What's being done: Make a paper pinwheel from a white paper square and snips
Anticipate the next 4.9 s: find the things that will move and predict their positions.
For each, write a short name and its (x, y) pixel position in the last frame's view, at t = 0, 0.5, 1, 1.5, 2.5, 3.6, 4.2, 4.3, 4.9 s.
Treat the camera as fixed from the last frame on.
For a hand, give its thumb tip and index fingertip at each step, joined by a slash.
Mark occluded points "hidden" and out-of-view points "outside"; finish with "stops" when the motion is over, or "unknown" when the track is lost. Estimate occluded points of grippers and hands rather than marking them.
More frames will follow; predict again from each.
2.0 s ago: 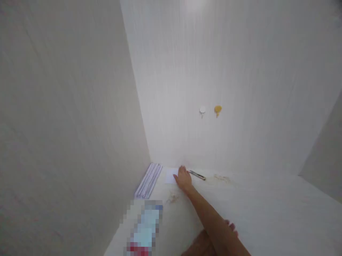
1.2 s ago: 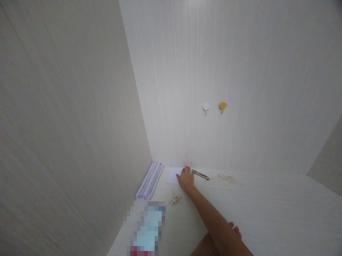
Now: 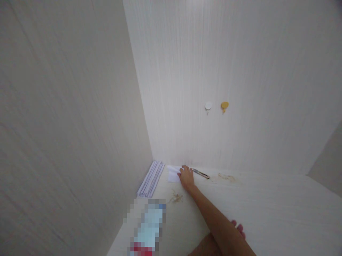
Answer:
white paper square: (176, 172) (181, 176) (219, 202) (208, 215) (200, 208) (209, 205) (213, 211) (213, 211) (213, 216)
right hand: (179, 173)/(179, 171) (186, 175)/(185, 172) (221, 203)/(224, 190) (212, 213)/(214, 197) (213, 219)/(210, 207) (224, 199)/(223, 202) (218, 205)/(216, 209) (219, 204)/(216, 210) (214, 210)/(213, 211)

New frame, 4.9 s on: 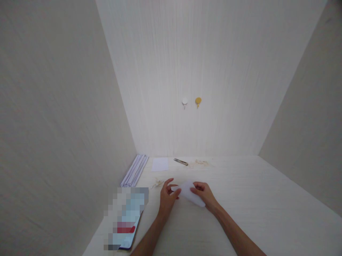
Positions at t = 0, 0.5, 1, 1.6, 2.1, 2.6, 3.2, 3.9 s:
white paper square: (188, 193) (184, 192) (185, 189) (181, 186) (184, 189) (184, 191) (185, 196) (181, 195)
left hand: (181, 188)/(176, 181) (182, 188)/(181, 185) (185, 191)/(183, 184) (184, 188)/(181, 186) (187, 191)/(184, 189) (188, 197)/(185, 189) (189, 201)/(173, 178) (179, 196)/(170, 179)
right hand: (190, 189)/(189, 190) (187, 191)/(188, 190) (188, 187)/(191, 192) (184, 193)/(184, 195) (192, 185)/(189, 197) (188, 192)/(189, 198) (189, 190)/(188, 197) (187, 194)/(186, 186)

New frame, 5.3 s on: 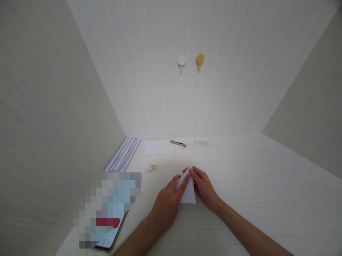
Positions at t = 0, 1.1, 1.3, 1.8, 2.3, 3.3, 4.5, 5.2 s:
white paper square: (188, 191) (189, 192) (189, 192) (190, 193) (194, 192) (179, 181) (184, 174) (185, 176)
left hand: (173, 193)/(189, 174) (174, 193)/(191, 177) (175, 193)/(191, 177) (177, 194)/(193, 179) (178, 198)/(194, 180) (181, 189)/(184, 193) (184, 185)/(186, 193) (185, 187)/(183, 197)
right hand: (188, 169)/(184, 173) (191, 168)/(186, 171) (191, 167)/(186, 171) (193, 166)/(187, 171) (198, 165)/(192, 171) (188, 174)/(187, 172) (198, 163)/(198, 174) (198, 163)/(200, 174)

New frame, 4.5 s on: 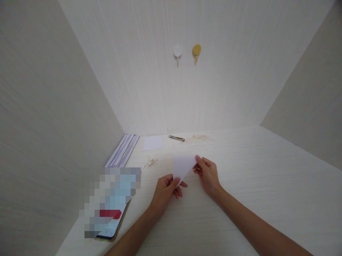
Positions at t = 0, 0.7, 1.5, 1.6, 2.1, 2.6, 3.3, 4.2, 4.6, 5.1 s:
white paper square: (183, 167) (183, 169) (184, 167) (184, 167) (184, 166) (184, 166) (179, 165) (180, 161) (181, 162) (176, 158)
left hand: (183, 177)/(185, 185) (183, 179)/(182, 188) (183, 181)/(183, 189) (183, 181)/(183, 188) (184, 182)/(182, 188) (186, 181)/(183, 186) (179, 174)/(181, 180) (171, 170)/(175, 173) (172, 170)/(176, 172) (163, 165)/(166, 165)
right hand: (196, 156)/(196, 166) (196, 156)/(198, 166) (197, 155)/(199, 165) (197, 155)/(199, 165) (197, 155)/(200, 166) (198, 155)/(199, 167) (192, 157)/(188, 163) (193, 157)/(193, 162) (197, 154)/(189, 155) (192, 156)/(189, 161)

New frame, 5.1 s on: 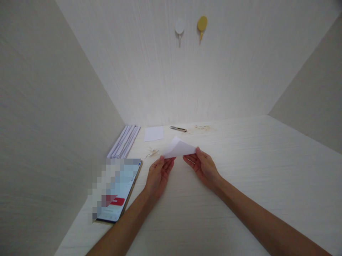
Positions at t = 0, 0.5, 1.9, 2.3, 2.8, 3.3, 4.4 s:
white paper square: (178, 149) (179, 149) (179, 151) (179, 151) (175, 151) (179, 149) (189, 151)
left hand: (164, 156)/(168, 155) (163, 153)/(170, 154) (162, 155)/(170, 156) (163, 154)/(170, 156) (178, 157)/(177, 156) (167, 151)/(177, 156) (178, 158)/(179, 161)
right hand: (195, 146)/(192, 151) (195, 146)/(192, 151) (194, 149)/(188, 154) (193, 148)/(188, 153) (193, 148)/(186, 155) (194, 148)/(188, 154) (184, 154)/(179, 159)

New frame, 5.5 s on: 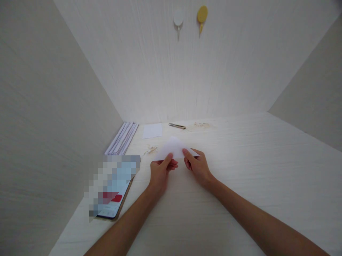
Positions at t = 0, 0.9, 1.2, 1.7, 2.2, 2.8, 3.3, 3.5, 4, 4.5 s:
white paper square: (175, 149) (184, 147) (179, 149) (174, 153) (161, 151) (167, 152) (181, 147) (186, 144) (175, 153) (163, 150)
left hand: (173, 153)/(173, 159) (163, 151)/(164, 161) (170, 150)/(174, 168) (177, 154)/(177, 175) (165, 151)/(165, 168) (172, 154)/(171, 173) (162, 148)/(161, 165) (159, 148)/(164, 162) (176, 155)/(173, 173) (165, 151)/(162, 168)
right hand: (183, 149)/(188, 162) (194, 145)/(200, 157) (187, 148)/(193, 160) (176, 156)/(185, 169) (192, 143)/(196, 159) (183, 150)/(188, 166) (190, 144)/(197, 161) (194, 143)/(197, 161) (181, 152)/(188, 170) (192, 143)/(192, 159)

